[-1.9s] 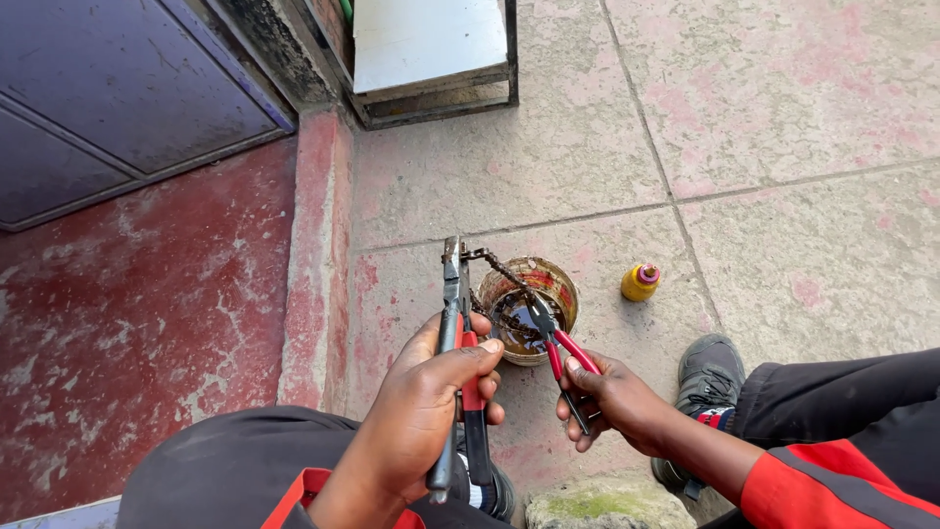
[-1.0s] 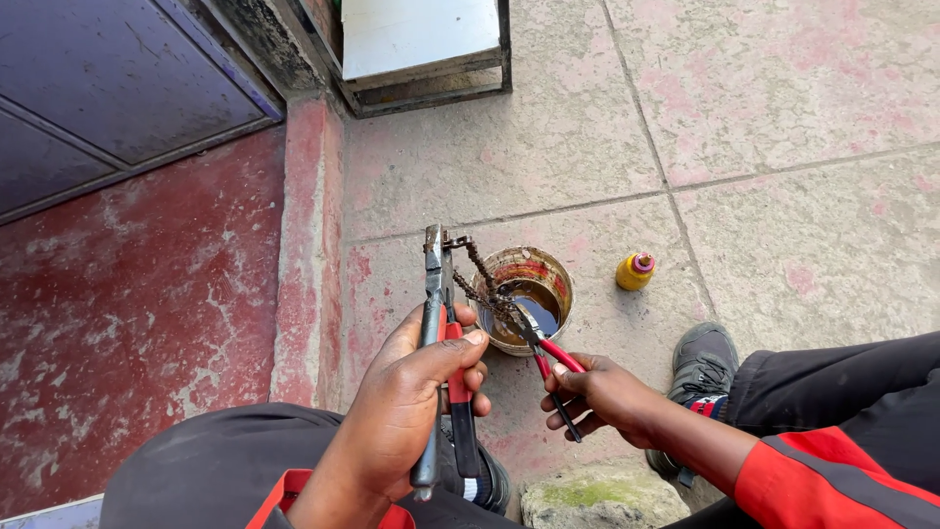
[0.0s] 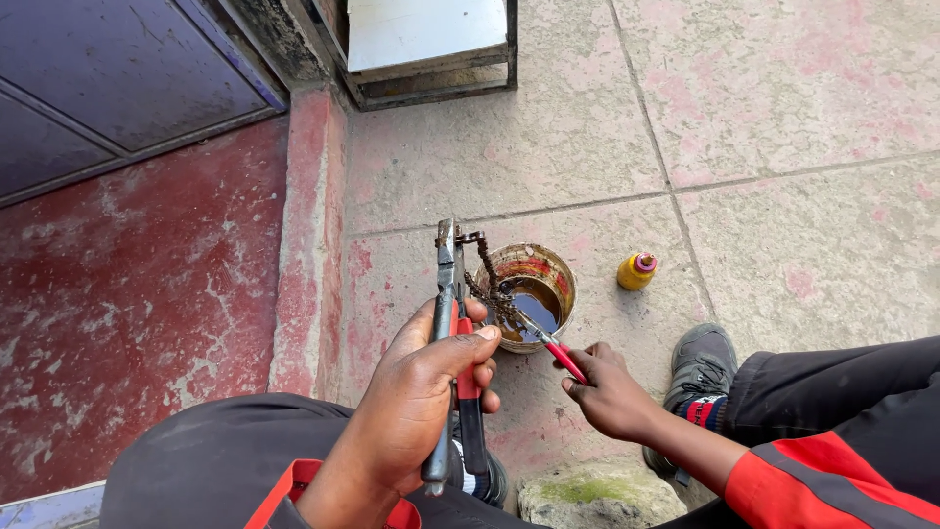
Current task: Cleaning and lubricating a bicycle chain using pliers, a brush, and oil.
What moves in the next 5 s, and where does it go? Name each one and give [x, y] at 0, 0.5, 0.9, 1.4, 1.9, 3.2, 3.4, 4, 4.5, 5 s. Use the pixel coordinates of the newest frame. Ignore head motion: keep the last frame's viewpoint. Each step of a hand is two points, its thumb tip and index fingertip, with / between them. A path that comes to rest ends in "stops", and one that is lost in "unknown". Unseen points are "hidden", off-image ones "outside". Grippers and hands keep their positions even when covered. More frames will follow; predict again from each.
small red-handled pliers: [555, 348] [560, 329] [558, 324] [548, 325] [544, 321] [541, 349] [530, 348] [524, 338] stops
left hand: [492, 332]/[483, 315] [495, 335]/[485, 316] [498, 339]/[488, 319] [502, 340]/[493, 320] [501, 339]/[492, 319] [483, 318]/[477, 309] [483, 318]/[478, 310] [487, 321]/[482, 312] [483, 322]/[481, 313] [479, 317]/[477, 307]
right hand: [566, 381]/[556, 363] [590, 381]/[566, 330] [587, 386]/[563, 330] [569, 382]/[555, 326] [561, 369]/[552, 327] [546, 376]/[532, 365] [543, 375]/[529, 367] [537, 364]/[528, 362] [536, 359]/[525, 364] [535, 354]/[531, 367]

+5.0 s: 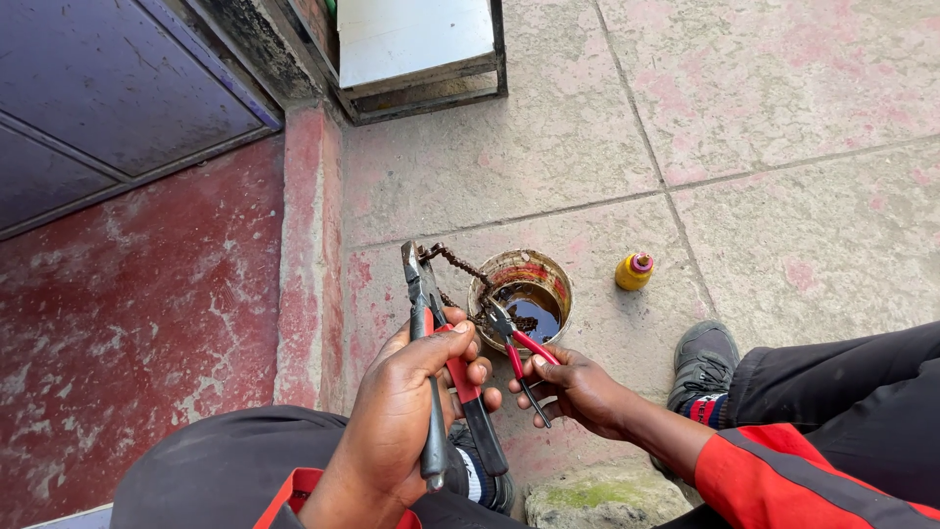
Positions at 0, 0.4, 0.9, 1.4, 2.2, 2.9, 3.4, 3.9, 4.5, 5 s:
small red-handled pliers: [520, 347] [520, 346] [522, 341] [530, 328] [531, 323] [527, 323] [526, 323] [522, 327] [541, 315] [520, 329]
right hand: [531, 359]/[528, 373] [532, 357]/[528, 368] [533, 352]/[532, 358] [540, 345]/[532, 355] [539, 339]/[533, 349] [544, 332]/[533, 351] [540, 337]/[531, 353] [537, 339]/[531, 357] [543, 329]/[538, 340] [532, 345]/[512, 353]

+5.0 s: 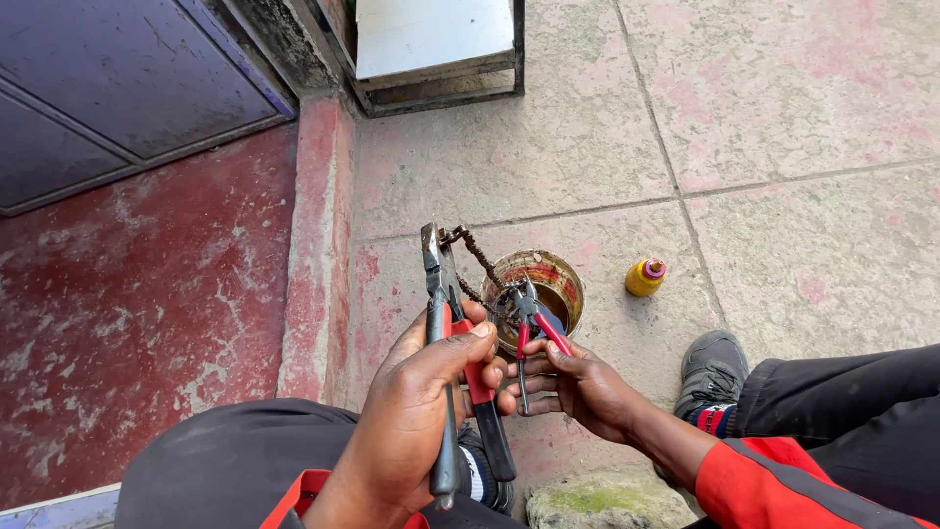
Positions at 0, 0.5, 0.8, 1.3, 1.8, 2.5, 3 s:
small red-handled pliers: [533, 328] [535, 321] [530, 326] [529, 330] [536, 328] [532, 332] [520, 343]
right hand: [545, 345]/[524, 352] [551, 343]/[527, 345] [545, 351]/[522, 353] [540, 352]/[534, 366] [539, 351]/[545, 361] [533, 355]/[523, 367] [529, 366]/[506, 373]

